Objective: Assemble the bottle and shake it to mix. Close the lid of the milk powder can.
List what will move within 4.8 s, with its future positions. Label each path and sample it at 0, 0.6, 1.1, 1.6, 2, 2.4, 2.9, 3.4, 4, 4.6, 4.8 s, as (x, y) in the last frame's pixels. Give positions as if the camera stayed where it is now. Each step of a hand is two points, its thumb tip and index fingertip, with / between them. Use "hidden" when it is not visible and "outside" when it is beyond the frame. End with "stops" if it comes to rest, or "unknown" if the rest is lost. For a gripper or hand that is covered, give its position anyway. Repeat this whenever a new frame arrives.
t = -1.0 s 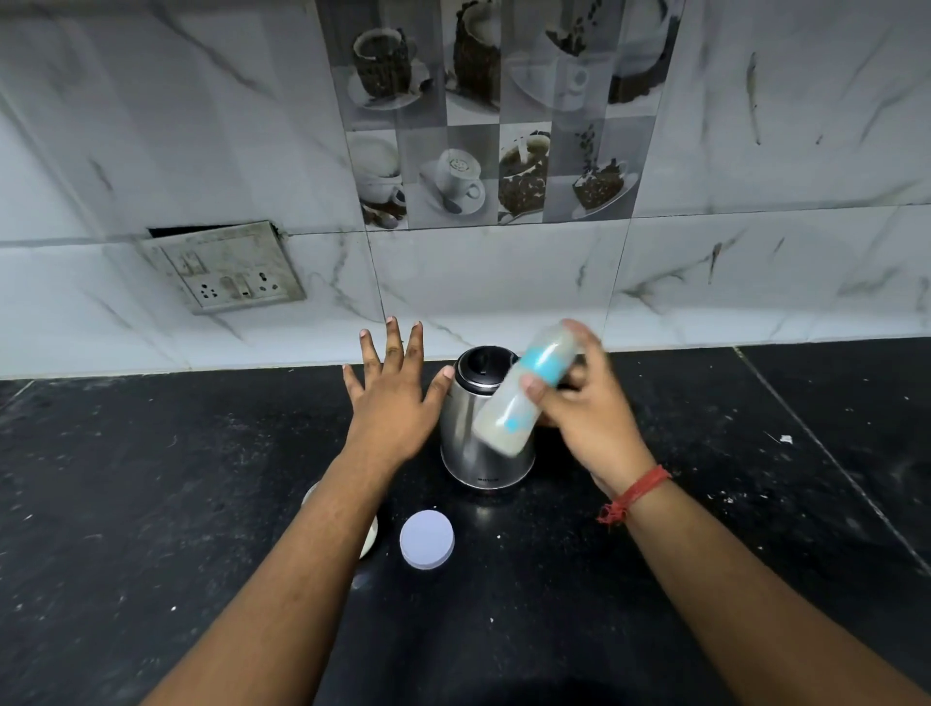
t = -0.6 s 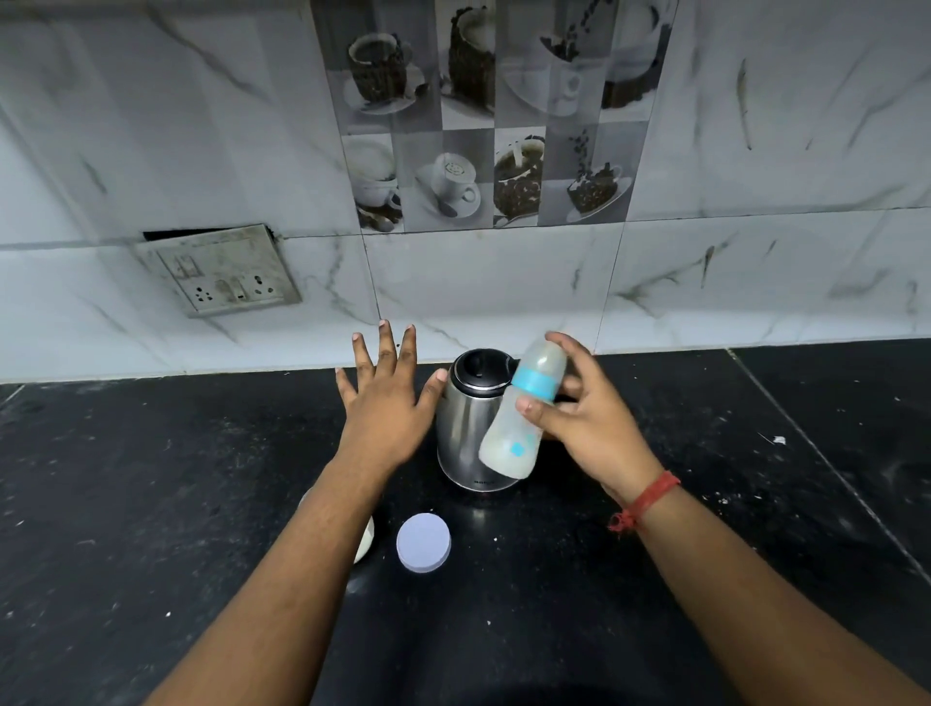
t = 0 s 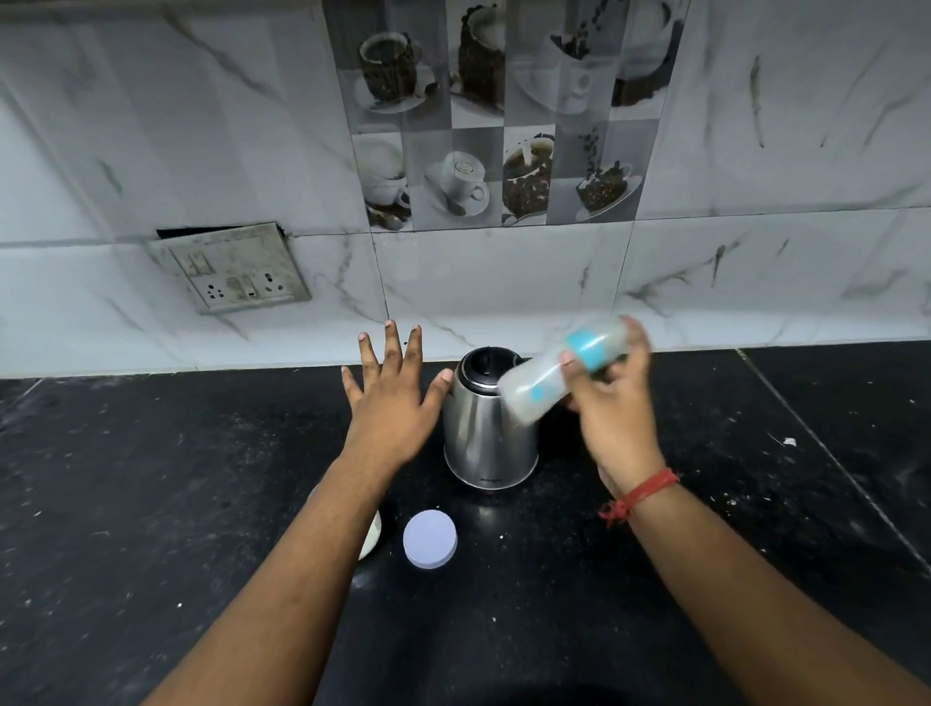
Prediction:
baby bottle with blue collar: (561, 371) (594, 356) (540, 387) (588, 362) (521, 413) (538, 421) (556, 479) (562, 513) stops
left hand: (445, 371)/(413, 327) (446, 369)/(414, 325) (444, 370)/(412, 327) (442, 374)/(408, 332) (451, 371)/(418, 328) (475, 417)/(445, 368) (503, 501)/(480, 444) (520, 536)/(497, 475) (517, 534)/(493, 473) (411, 520)/(380, 461) (361, 526)/(319, 465)
right hand: (563, 360)/(612, 317) (585, 345)/(642, 314) (545, 378)/(586, 324) (586, 351)/(639, 321) (520, 401)/(554, 341) (532, 418)/(570, 359) (540, 489)/(570, 423) (551, 531)/(569, 462) (550, 530)/(585, 457) (447, 533)/(453, 470) (411, 550)/(423, 488)

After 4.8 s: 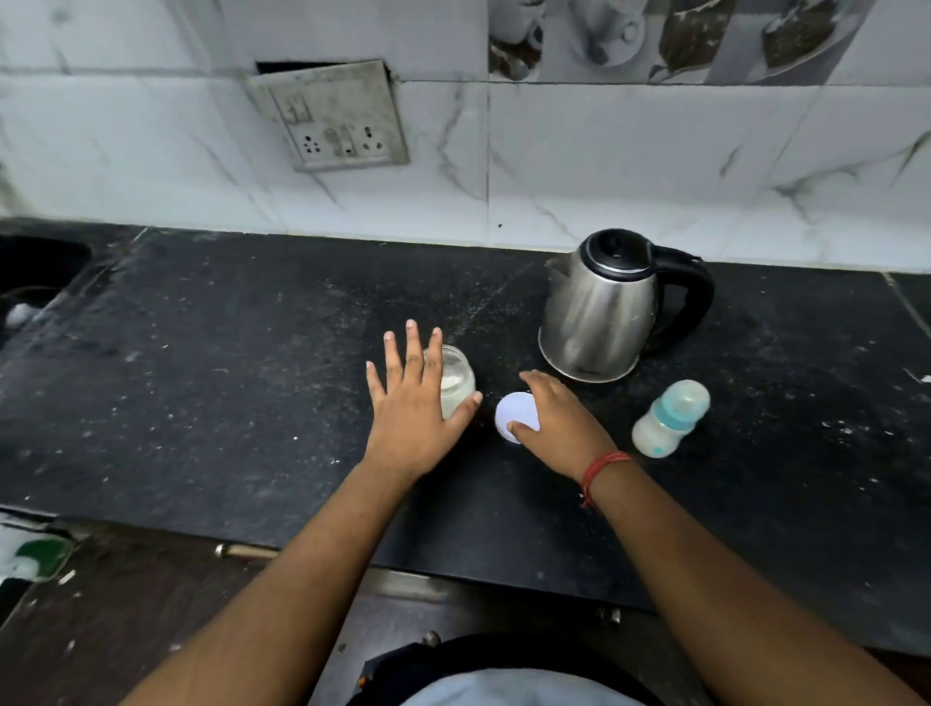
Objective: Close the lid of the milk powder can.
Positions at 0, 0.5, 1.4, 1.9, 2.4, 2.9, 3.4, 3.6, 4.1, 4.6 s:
clear jar of milk powder: (448, 383) (446, 386) (489, 385) (534, 374) (542, 348) (557, 353) (563, 355) (560, 365) (563, 368) (510, 368)
round lavender lid: (518, 416) (510, 418) (524, 349) (563, 351) (569, 321) (589, 322) (591, 326) (589, 325) (582, 308) (519, 338)
left hand: (475, 393)/(433, 331) (460, 412)/(408, 352) (509, 419)/(473, 351) (555, 406)/(529, 331) (564, 377)/(529, 302) (582, 382)/(550, 306) (586, 387)/(563, 311) (583, 380)/(560, 318) (589, 373)/(565, 326) (532, 395)/(510, 333)
right hand: (512, 424)/(525, 370) (500, 440)/(503, 389) (510, 366)/(513, 315) (565, 380)/(536, 323) (577, 313)/(605, 348) (578, 316)/(599, 325) (575, 334)/(583, 312) (590, 329)/(572, 291) (561, 299)/(557, 303) (499, 353)/(515, 313)

